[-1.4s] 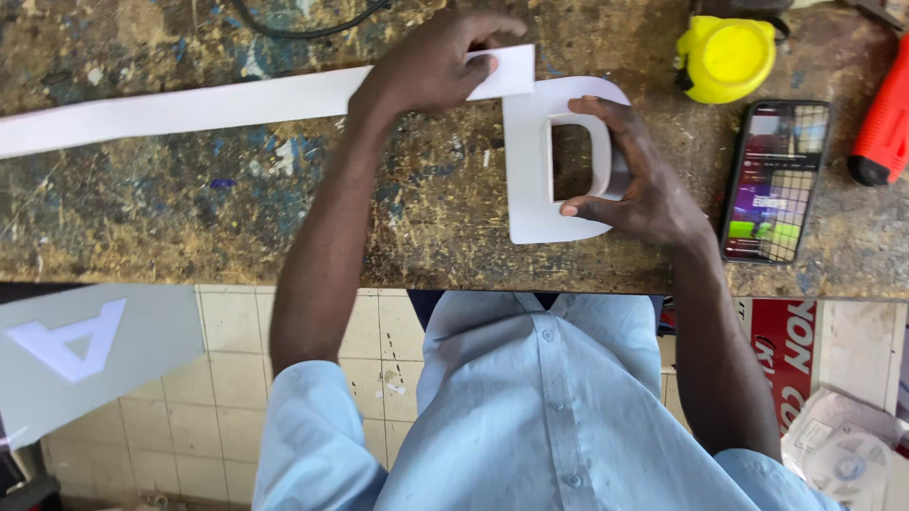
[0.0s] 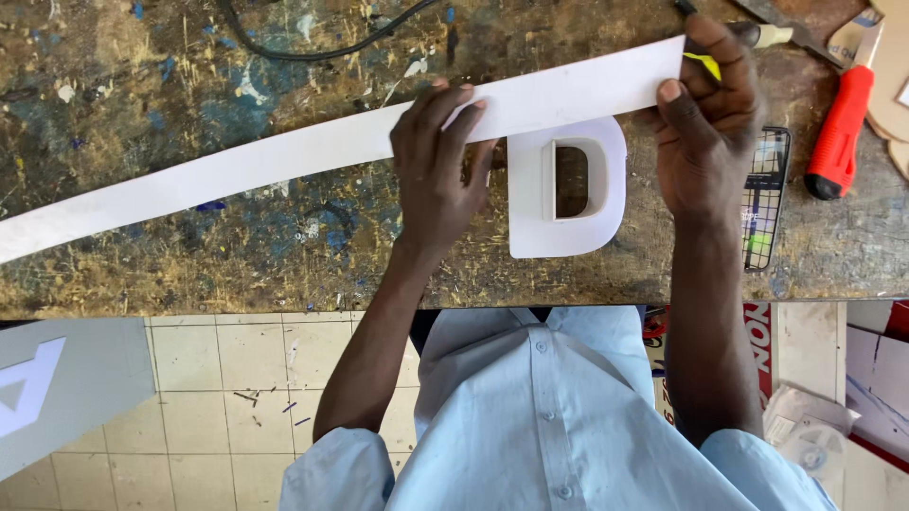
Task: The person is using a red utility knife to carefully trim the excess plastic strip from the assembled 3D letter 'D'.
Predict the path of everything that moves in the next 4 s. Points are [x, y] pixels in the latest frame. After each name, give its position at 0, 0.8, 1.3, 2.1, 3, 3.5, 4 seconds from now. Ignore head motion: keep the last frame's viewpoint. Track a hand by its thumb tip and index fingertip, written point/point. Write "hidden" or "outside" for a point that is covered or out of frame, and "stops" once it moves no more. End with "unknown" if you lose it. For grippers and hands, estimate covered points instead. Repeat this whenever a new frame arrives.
long white plastic strip: [291, 153] [300, 150] [308, 129] [286, 145] [316, 168] [338, 178] [352, 164]
left hand: [495, 132]/[477, 103] [492, 133]/[476, 105] [498, 151]/[489, 129] [508, 153]/[510, 128] [431, 188]/[413, 164] [442, 196]/[418, 157] [438, 148]/[429, 96]
right hand: [662, 86]/[691, 27] [664, 97]/[679, 39] [650, 89]/[670, 54] [635, 100]/[645, 63] [697, 90]/[714, 47] [717, 93]/[746, 41] [704, 137]/[737, 152]

